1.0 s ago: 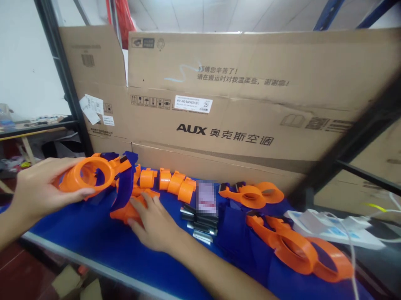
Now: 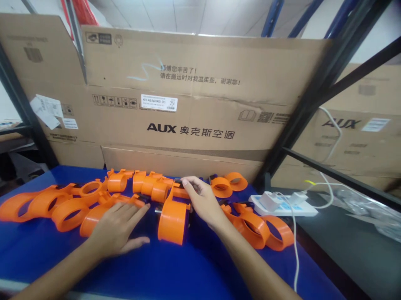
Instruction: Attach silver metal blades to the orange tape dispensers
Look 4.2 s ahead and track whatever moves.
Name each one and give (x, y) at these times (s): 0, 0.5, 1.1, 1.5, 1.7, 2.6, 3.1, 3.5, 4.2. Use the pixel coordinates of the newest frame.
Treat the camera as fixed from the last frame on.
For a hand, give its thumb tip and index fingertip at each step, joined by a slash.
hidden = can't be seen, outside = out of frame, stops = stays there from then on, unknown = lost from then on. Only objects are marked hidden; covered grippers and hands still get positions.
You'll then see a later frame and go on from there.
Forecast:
orange tape dispenser: (174, 218) (186, 230) (178, 228) (177, 231) (178, 232) (173, 233) (171, 233) (172, 239) (181, 242)
orange tape dispenser: (116, 207) (123, 219) stops
blue film strip: hidden hidden hidden hidden hidden (200, 209) (204, 220) (203, 221) hidden
left hand: (146, 237)/(150, 204) (186, 189)/(188, 182) (177, 186)/(178, 184) (180, 189)/(181, 185) (180, 191)/(182, 185) unknown
right hand: (184, 179)/(180, 182) (191, 185)/(189, 177) (188, 194)/(188, 193) (190, 201)/(189, 203) (190, 202)/(187, 206) (204, 190)/(202, 183) (214, 197)/(210, 192) (210, 198)/(210, 196) (189, 204)/(187, 189)

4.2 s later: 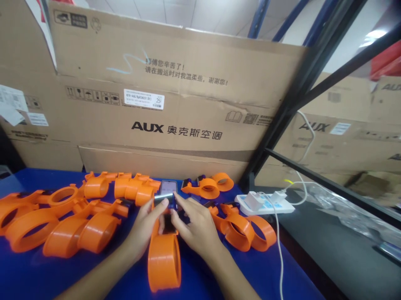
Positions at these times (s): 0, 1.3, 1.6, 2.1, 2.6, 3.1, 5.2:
orange tape dispenser: (164, 254) (161, 252) (163, 254) (160, 254) (160, 262) (152, 264) (147, 243)
left hand: (168, 199)/(167, 211) (164, 196)/(162, 204) (168, 200)/(165, 208) (166, 198)/(160, 212) (168, 203)/(168, 212) (168, 204)/(171, 214) (147, 187)/(152, 203)
right hand: (174, 210)/(172, 193) (176, 211)/(169, 195) (178, 212)/(170, 198) (176, 211)/(169, 198) (177, 214)/(173, 203) (182, 210)/(179, 216) (169, 221)/(166, 216)

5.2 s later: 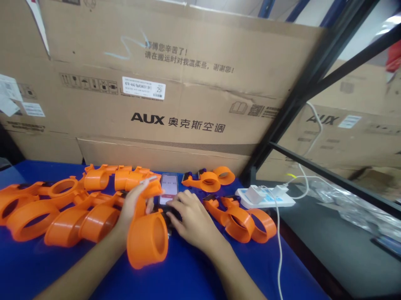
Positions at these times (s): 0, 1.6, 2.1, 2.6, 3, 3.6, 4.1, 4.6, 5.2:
orange tape dispenser: (148, 233) hidden hidden hidden (157, 220) (172, 198) (155, 225) (114, 227) (105, 223)
orange tape dispenser: (100, 221) (100, 221) (100, 221) (100, 221) (100, 221) (96, 220) (76, 228) (92, 211) (168, 216)
right hand: (170, 212)/(167, 208) (196, 186)/(195, 189) (155, 230)/(155, 236) (172, 210)/(167, 195) (152, 251)/(155, 204) (164, 214)/(174, 183) (145, 253)/(148, 208) (124, 243)/(126, 211) (183, 183)/(190, 170)

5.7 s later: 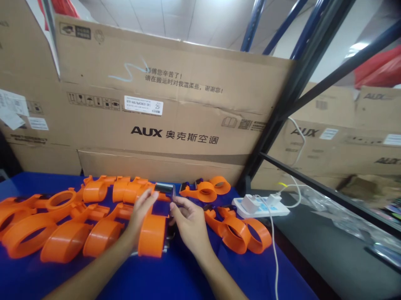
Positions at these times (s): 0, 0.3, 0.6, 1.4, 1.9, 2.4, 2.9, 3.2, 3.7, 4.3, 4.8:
orange tape dispenser: (153, 232) (156, 239) (157, 242) (152, 252) (152, 254) (152, 256) (165, 253) (168, 253) (166, 258) (165, 255) (161, 259)
blue film strip: hidden hidden hidden (174, 229) (211, 231) (207, 240) hidden hidden hidden hidden hidden
right hand: (170, 201)/(170, 197) (170, 206)/(168, 209) (174, 211)/(174, 215) (175, 214)/(172, 212) (214, 204)/(212, 202) (214, 212)/(213, 214) (180, 217)/(179, 194) (179, 214)/(177, 197) (179, 214)/(176, 199) (178, 215)/(172, 199) (178, 216)/(172, 202)

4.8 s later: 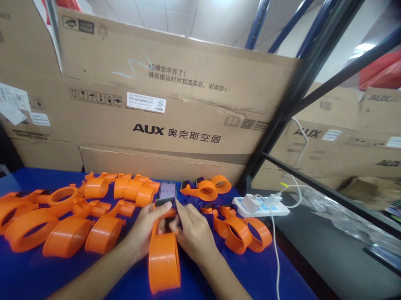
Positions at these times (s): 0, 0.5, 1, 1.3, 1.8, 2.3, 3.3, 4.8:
orange tape dispenser: (164, 255) (160, 255) (163, 260) (155, 263) (159, 259) (159, 258) (138, 234) hidden
left hand: (172, 203)/(170, 211) (169, 201)/(166, 208) (173, 207)/(170, 210) (173, 209)/(171, 213) (172, 205)/(174, 203) (172, 206)/(174, 204) (146, 182)/(152, 182) unknown
right hand: (180, 213)/(174, 199) (179, 214)/(175, 199) (180, 216)/(176, 205) (187, 211)/(180, 205) (207, 193)/(203, 187) (207, 195)/(200, 186) (177, 214)/(174, 209) (195, 197)/(195, 200)

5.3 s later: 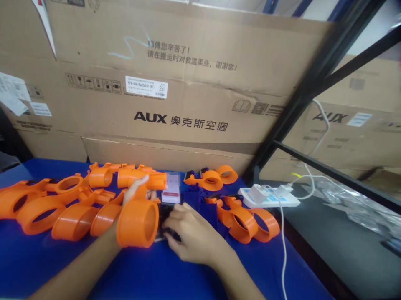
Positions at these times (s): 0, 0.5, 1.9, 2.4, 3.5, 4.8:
orange tape dispenser: hidden (158, 219) (114, 233) (106, 230) (114, 227) (114, 227)
orange tape dispenser: (19, 201) (19, 201) hidden (48, 169) (164, 214) hidden
blue film strip: hidden hidden hidden (86, 164) (179, 182) (184, 214)
right hand: (170, 231)/(170, 236) (161, 251)/(163, 196) (120, 251)/(131, 210) (114, 240)/(134, 202) (181, 185)/(182, 182) (192, 190)/(189, 183)

